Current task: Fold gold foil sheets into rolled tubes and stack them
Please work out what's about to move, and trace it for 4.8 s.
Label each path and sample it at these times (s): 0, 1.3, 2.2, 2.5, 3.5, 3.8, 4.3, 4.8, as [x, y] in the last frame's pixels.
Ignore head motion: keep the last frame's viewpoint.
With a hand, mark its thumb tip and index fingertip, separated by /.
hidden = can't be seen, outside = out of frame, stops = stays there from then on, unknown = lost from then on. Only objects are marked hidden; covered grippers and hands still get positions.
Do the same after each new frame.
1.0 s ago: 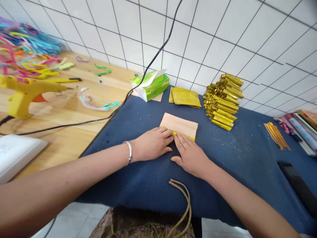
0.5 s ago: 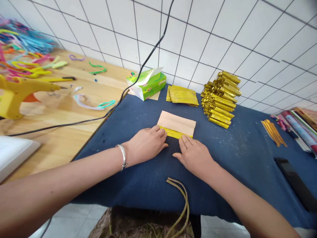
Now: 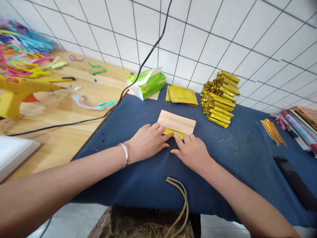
gold foil sheet with tan paper backing: [176, 126] [175, 126] [174, 133] [175, 133] [169, 143] [168, 143] [168, 143] [169, 138]
left hand: [169, 144]/[171, 135] [168, 148]/[171, 134] [164, 138]/[165, 128] [164, 137]/[166, 127] [165, 142]/[166, 138] [160, 138]/[165, 138] [163, 142]/[165, 138] [161, 140]/[164, 141]
right hand: [173, 151]/[177, 134] [174, 153]/[183, 137] [177, 157]/[171, 151] [197, 132]/[189, 121] [179, 153]/[172, 152] [181, 150]/[175, 148] [184, 150]/[178, 146] [182, 139]/[181, 139]

